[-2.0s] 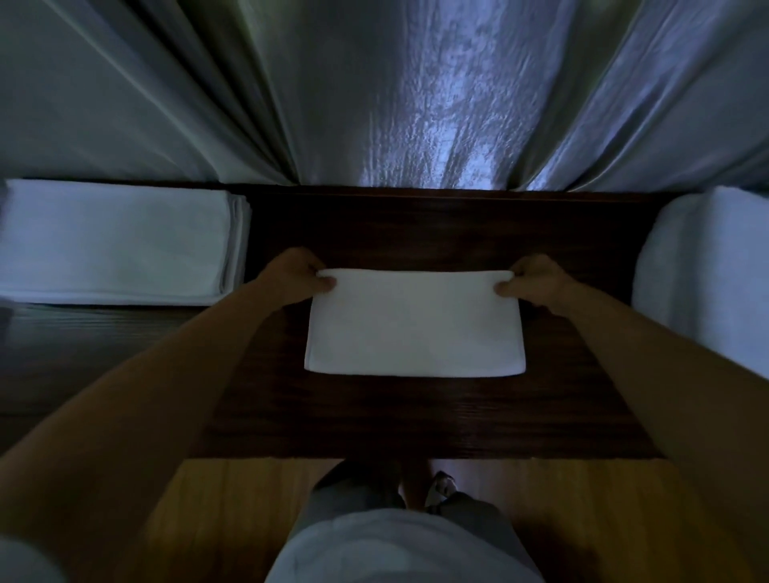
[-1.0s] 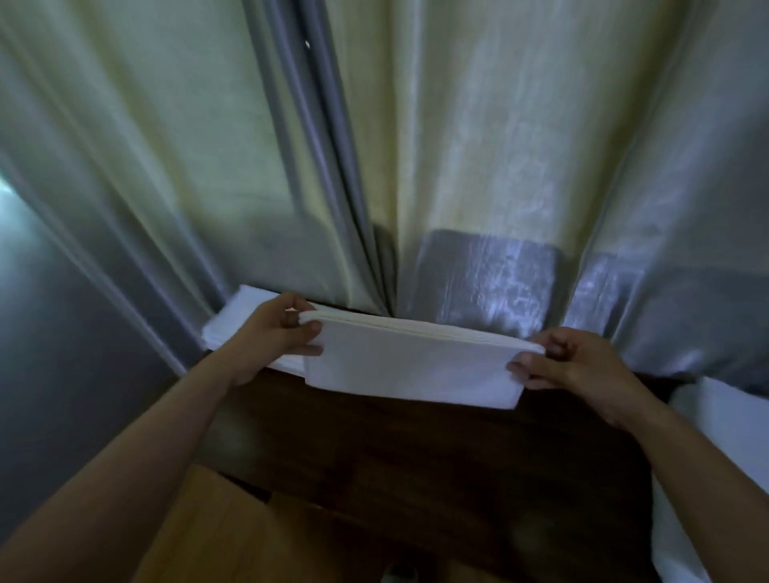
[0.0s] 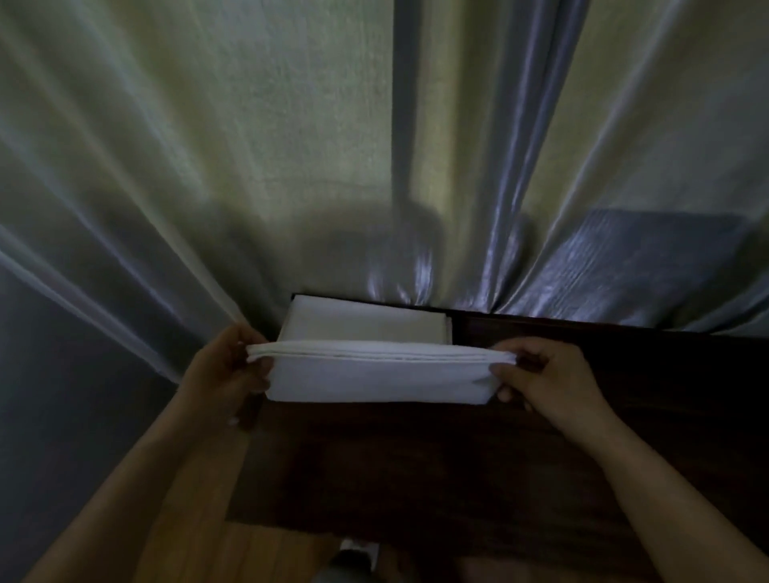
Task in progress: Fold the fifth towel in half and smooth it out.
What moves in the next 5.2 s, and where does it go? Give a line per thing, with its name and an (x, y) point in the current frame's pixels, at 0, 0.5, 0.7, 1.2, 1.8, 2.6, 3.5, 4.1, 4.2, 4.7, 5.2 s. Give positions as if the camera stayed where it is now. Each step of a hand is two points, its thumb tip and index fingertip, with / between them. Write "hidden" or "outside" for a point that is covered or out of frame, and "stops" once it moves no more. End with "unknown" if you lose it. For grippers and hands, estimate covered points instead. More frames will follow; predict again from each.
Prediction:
folded white hand towel: (381, 373) (356, 332) (360, 338) (363, 339) (355, 331) (355, 331) (361, 340) (443, 400) (464, 410) (482, 417) (484, 411)
stack of white hand towels: (364, 331) hidden hidden hidden hidden hidden (360, 349) (441, 407) (461, 416) (480, 420) (482, 414)
left hand: (268, 360)/(265, 356) (291, 296)/(284, 293) (302, 306)/(283, 305) (300, 304)/(292, 316) (347, 321)/(344, 301) (338, 341)/(316, 301) (311, 323)/(287, 327) (397, 354)/(374, 347) (420, 359)/(396, 342) (549, 481)/(562, 425) (527, 438)/(519, 391)
right hand: (494, 365)/(488, 353) (444, 320)/(446, 316) (433, 327)/(445, 328) (437, 320)/(448, 332) (372, 333)/(381, 312) (371, 341)/(384, 307) (415, 332)/(447, 355) (499, 417)/(516, 446) (520, 437)/(532, 467) (572, 462)/(576, 443) (583, 443)/(605, 440)

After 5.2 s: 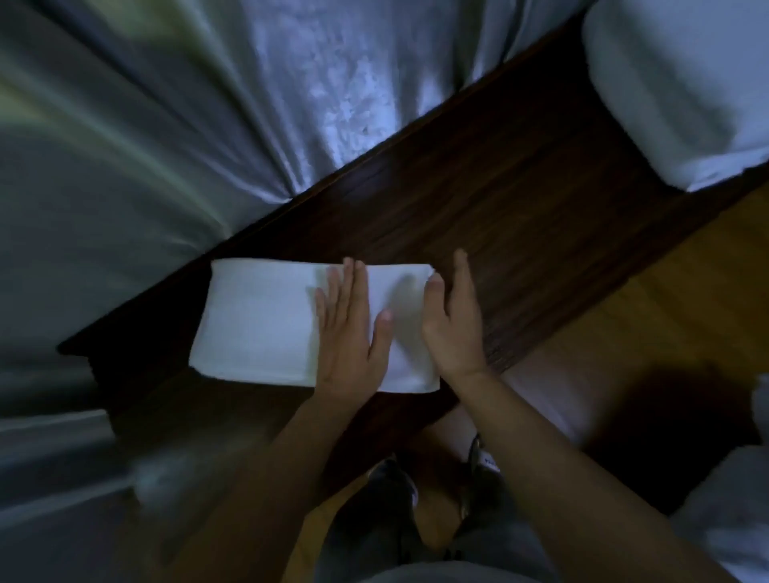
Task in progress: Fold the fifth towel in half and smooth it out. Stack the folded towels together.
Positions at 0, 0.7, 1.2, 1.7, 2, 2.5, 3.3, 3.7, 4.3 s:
folded white hand towel: (315, 325) (299, 343) (306, 334) (297, 327) (311, 322) (311, 325) (319, 314) (465, 156) outside
stack of white hand towels: (315, 329) (320, 337) (326, 334) (317, 331) (323, 330) (322, 331) (329, 323) (456, 196) outside
left hand: (384, 309)/(353, 266) (222, 367)/(214, 374) (153, 289)/(184, 285) (235, 290)/(213, 278) (255, 296)/(227, 307) (252, 298)/(247, 312) (253, 285)/(252, 302) (346, 132)/(334, 173) outside
right hand: (433, 274)/(457, 250) (289, 354)/(259, 327) (284, 352)/(254, 324) (283, 352)/(251, 320) (405, 300)/(465, 295) (374, 310)/(406, 326) (400, 291)/(434, 312) (593, 117)/(584, 163) outside

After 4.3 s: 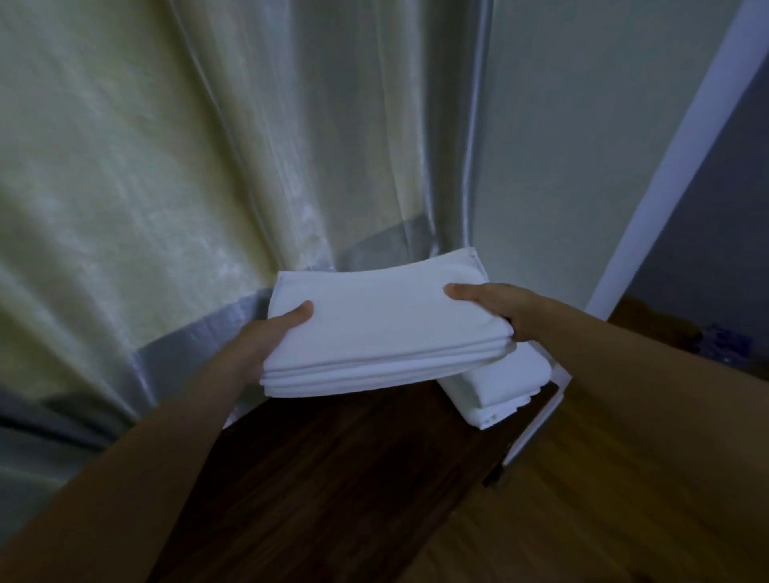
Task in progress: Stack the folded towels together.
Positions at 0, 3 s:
folded white hand towel: (381, 315) (486, 317)
stack of white hand towels: (384, 339) (489, 326)
left hand: (313, 303)/(303, 330) (500, 303)/(490, 283)
right hand: (444, 291)/(449, 306) (578, 378)/(554, 367)

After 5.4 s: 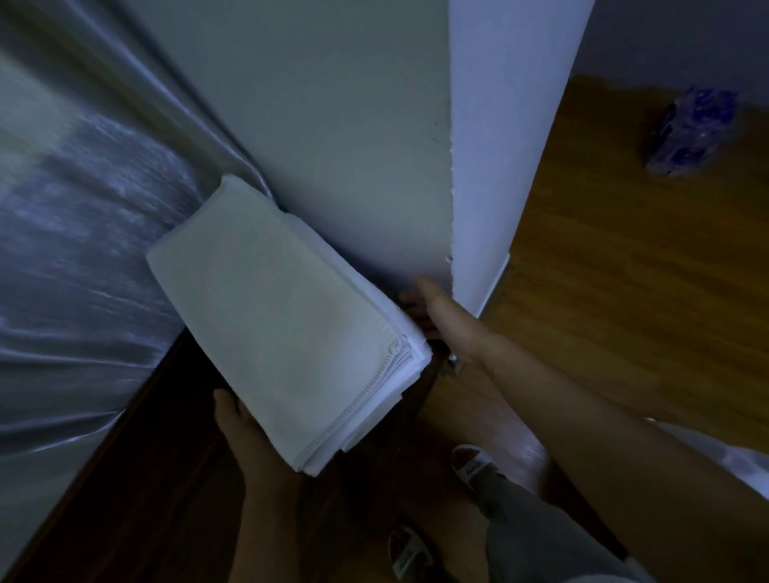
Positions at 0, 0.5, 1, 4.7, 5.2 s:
folded white hand towel: (280, 322) (282, 311) (284, 297) (281, 266) (281, 266)
stack of white hand towels: (291, 333) (294, 323) (297, 311) (291, 286) (291, 286)

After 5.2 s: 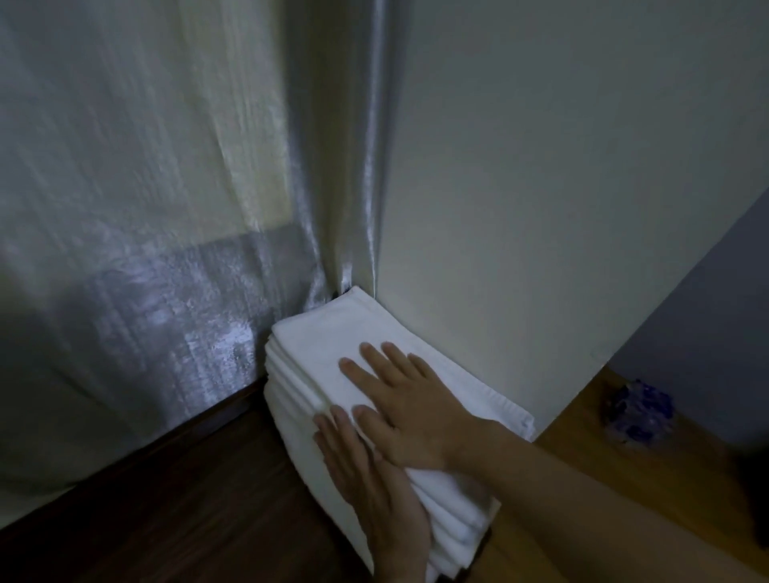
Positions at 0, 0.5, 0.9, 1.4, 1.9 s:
right hand: (357, 409)/(346, 357) (320, 352)/(314, 319) (414, 423)/(402, 378) (351, 367)/(345, 331) (379, 409)/(376, 358)

